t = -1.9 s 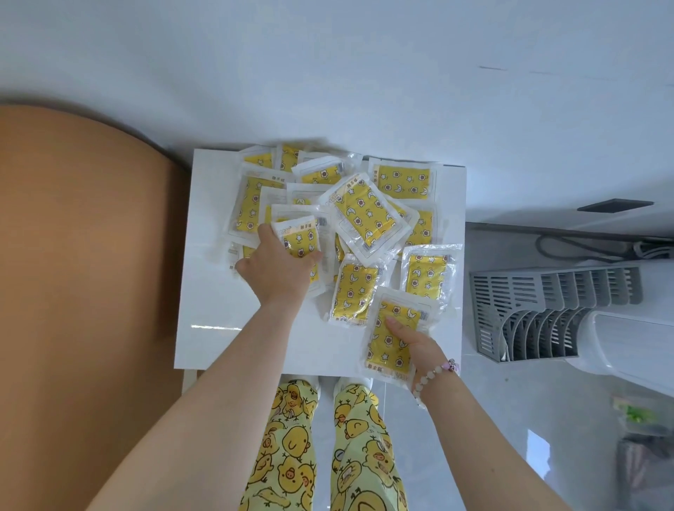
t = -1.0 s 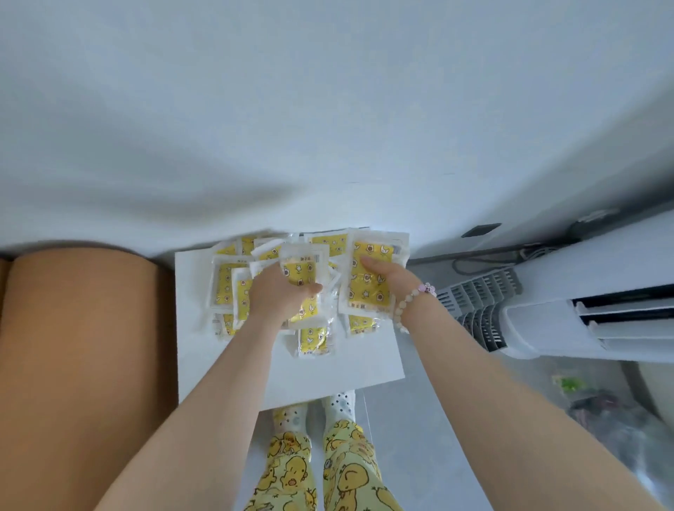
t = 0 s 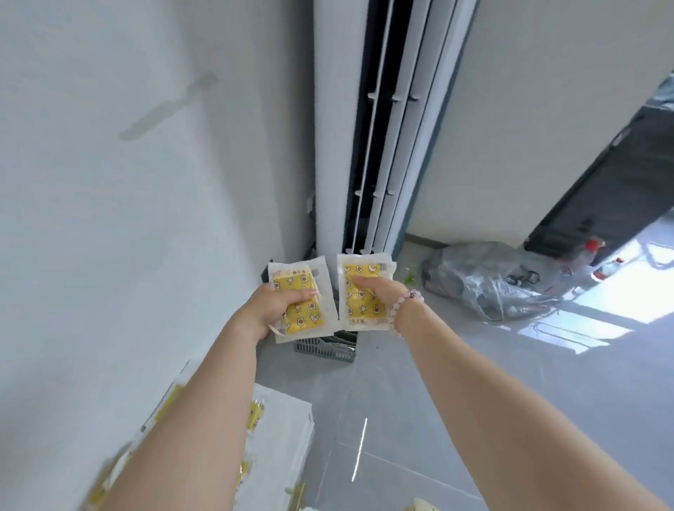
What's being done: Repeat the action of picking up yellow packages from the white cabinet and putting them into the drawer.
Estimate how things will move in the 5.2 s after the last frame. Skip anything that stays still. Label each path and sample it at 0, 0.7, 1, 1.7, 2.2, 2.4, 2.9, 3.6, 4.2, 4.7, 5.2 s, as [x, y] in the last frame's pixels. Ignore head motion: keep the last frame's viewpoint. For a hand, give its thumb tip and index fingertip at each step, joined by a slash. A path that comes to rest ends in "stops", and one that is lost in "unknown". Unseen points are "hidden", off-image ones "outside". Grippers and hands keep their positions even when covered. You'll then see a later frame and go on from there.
yellow patterned packet: [365, 292] [623, 398] outside outside hidden hidden hidden hidden hidden hidden hidden
yellow patterned packet: [300, 300] [644, 384] outside outside hidden hidden hidden hidden hidden hidden hidden
left hand: [313, 295]/[312, 291] [587, 373]/[579, 365] outside outside outside unknown
right hand: [345, 277]/[351, 285] [615, 375]/[611, 381] outside outside unknown

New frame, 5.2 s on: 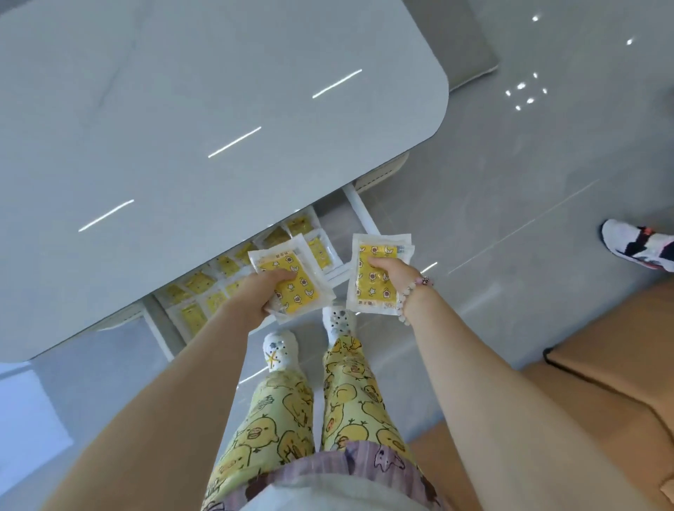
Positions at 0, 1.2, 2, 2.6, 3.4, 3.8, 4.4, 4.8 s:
yellow patterned packet: [378, 274] [324, 217] [320, 213] [320, 213] [320, 213] [320, 213] hidden hidden
yellow patterned packet: [290, 279] [284, 252] [301, 245] [330, 240] [326, 240] [326, 240] hidden hidden
left hand: [296, 276]/[291, 272] [292, 257]/[291, 254] [314, 243]/[307, 241] [335, 238]/[323, 241] [325, 247]/[313, 254] [262, 216]/[262, 222] unknown
right hand: [365, 258]/[365, 269] [321, 213]/[332, 211] [341, 214]/[343, 208] [349, 235]/[346, 237] [340, 245]/[343, 244] [298, 187]/[298, 185] unknown

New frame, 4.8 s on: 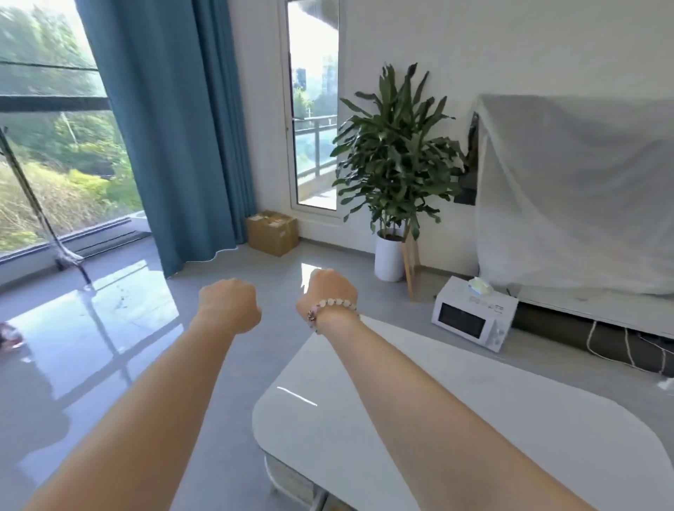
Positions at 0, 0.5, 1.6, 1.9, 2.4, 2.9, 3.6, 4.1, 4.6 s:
left hand: [251, 298]/[244, 298] outside outside unknown
right hand: [311, 296]/[311, 296] [38, 297]/[45, 291] outside outside unknown

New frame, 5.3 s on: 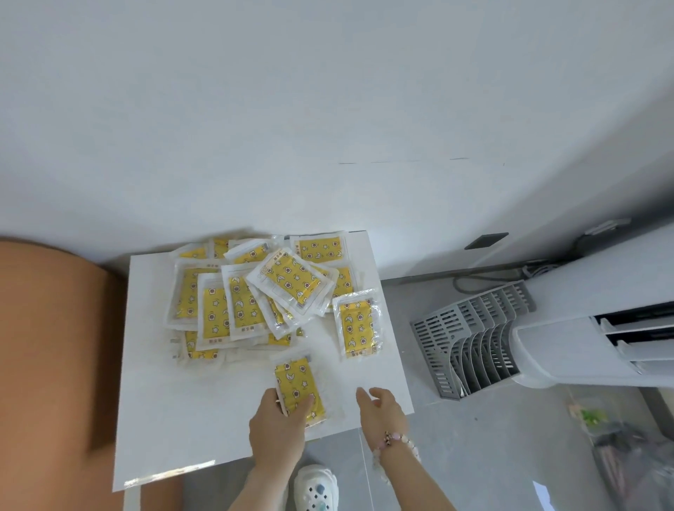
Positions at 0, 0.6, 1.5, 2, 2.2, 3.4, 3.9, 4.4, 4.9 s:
yellow patterned packet: [299, 390] [366, 393] [409, 379] [377, 349] hidden hidden hidden hidden hidden
yellow patterned packet: [357, 326] [357, 326] [351, 330] [369, 347] [365, 351] [376, 386] [368, 392] [420, 334] outside
yellow patterned packet: [292, 278] [292, 278] [292, 278] [292, 278] [292, 278] [306, 283] [297, 290] [310, 244] [483, 59]
left hand: [307, 392]/[296, 399] [378, 397]/[363, 395] [352, 330]/[340, 330] [375, 339]/[358, 346] [375, 339]/[336, 323] [299, 299]/[319, 256] [300, 299]/[303, 275] [329, 251]/[318, 250] [522, 53]/[488, 80]
right hand: [357, 386]/[366, 386] [366, 392]/[365, 390] [433, 365]/[419, 368] [382, 323]/[364, 332] [359, 339]/[362, 342] [371, 373]/[375, 376] [364, 380]/[367, 382] [416, 320]/[418, 327] outside

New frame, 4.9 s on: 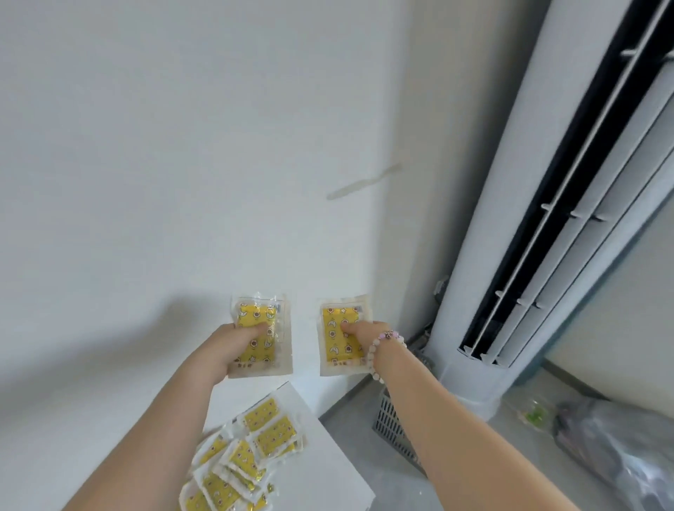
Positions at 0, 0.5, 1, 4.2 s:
yellow patterned packet: [343, 335] [513, 348] outside hidden
yellow patterned packet: [259, 334] [441, 318] outside hidden
left hand: [269, 326]/[268, 332] [451, 315]/[444, 323] outside unknown
right hand: [337, 323]/[345, 331] [510, 332]/[512, 343] outside unknown

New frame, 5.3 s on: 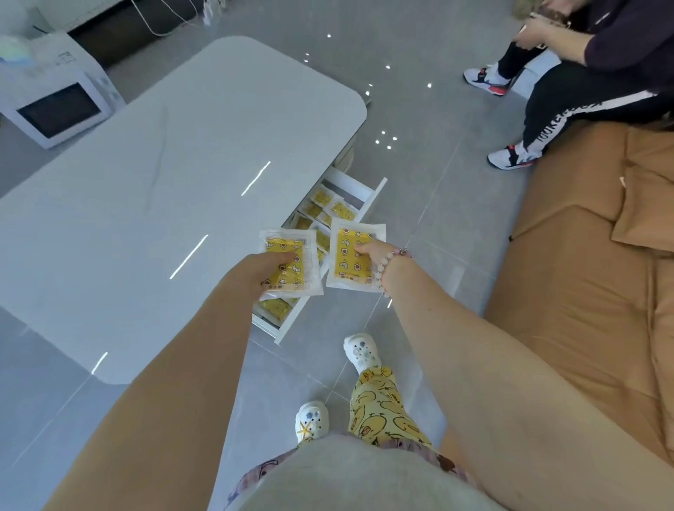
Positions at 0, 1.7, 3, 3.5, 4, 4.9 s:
yellow patterned packet: [355, 255] [277, 252] [271, 254] [271, 254] [271, 254] hidden
yellow patterned packet: [286, 262] [270, 296] hidden [256, 284] [256, 284] hidden
left hand: [298, 257]/[294, 262] [265, 292]/[265, 302] unknown
right hand: [357, 247]/[361, 251] [289, 265]/[291, 263] unknown

